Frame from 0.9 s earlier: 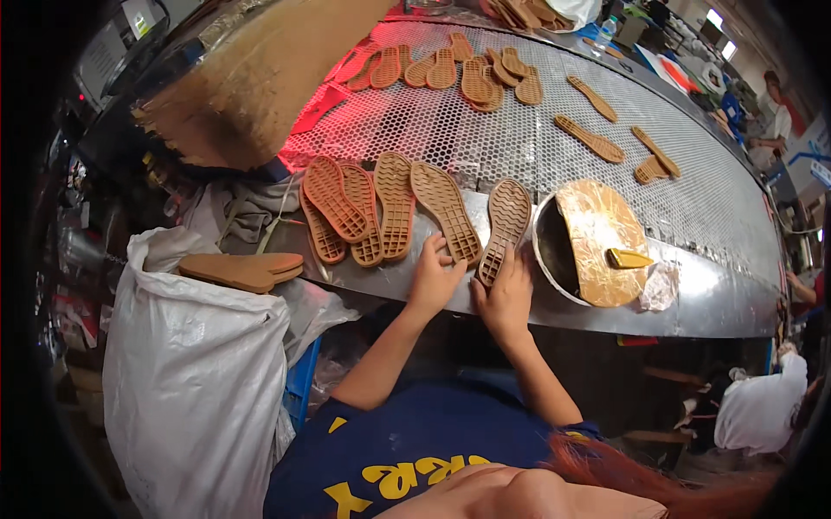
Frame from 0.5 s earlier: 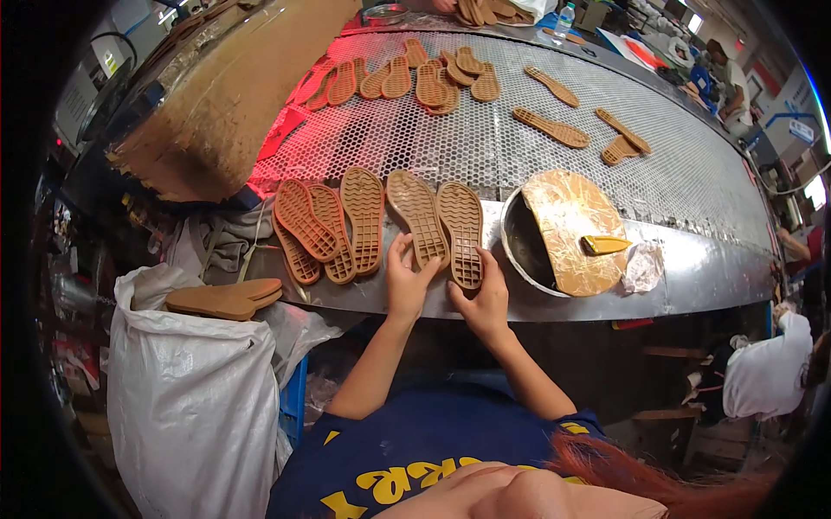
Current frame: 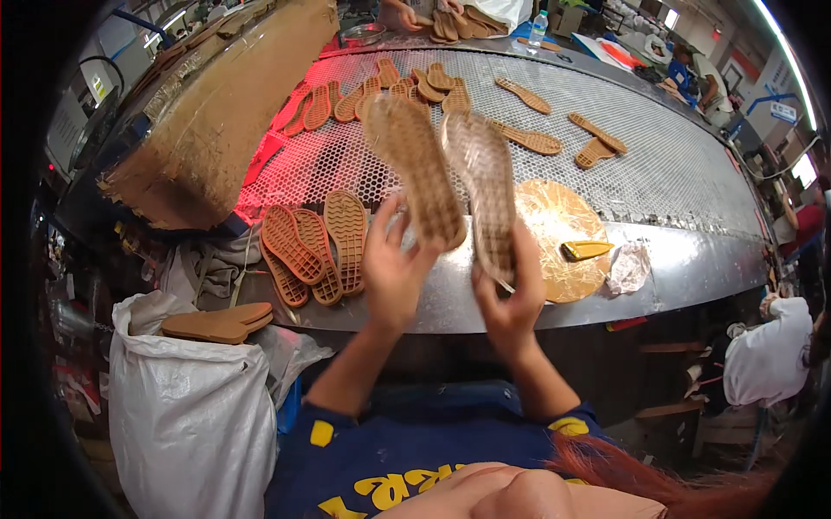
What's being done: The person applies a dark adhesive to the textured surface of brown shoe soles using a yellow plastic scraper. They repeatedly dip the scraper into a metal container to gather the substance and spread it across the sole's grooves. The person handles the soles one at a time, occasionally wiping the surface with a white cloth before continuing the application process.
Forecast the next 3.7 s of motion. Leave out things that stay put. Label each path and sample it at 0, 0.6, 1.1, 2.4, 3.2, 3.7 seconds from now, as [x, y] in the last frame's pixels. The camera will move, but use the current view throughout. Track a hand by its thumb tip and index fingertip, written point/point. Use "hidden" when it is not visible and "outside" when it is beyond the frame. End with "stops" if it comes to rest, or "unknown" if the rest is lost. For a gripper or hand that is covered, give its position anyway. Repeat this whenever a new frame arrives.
brown shoe sole: [414, 169] [478, 109] stops
brown shoe sole: [484, 192] [501, 115] stops
brown shoe sole: [292, 244] [292, 244] [291, 245] [510, 62] hidden hidden
brown shoe sole: [348, 240] [348, 240] [345, 237] [587, 66] hidden hidden
brown shoe sole: [284, 278] [284, 278] [284, 278] [284, 278] [279, 258] [280, 256]
left hand: [441, 234]/[401, 191] [370, 277]/[348, 251] [329, 271]/[279, 260] [499, 101]/[460, 78] [318, 283]/[273, 273] [305, 276]/[272, 274]
right hand: [482, 261]/[515, 219] [415, 296]/[414, 273] [349, 295]/[361, 240] [561, 128]/[605, 109] [333, 295]/[342, 250] [335, 289]/[349, 248]

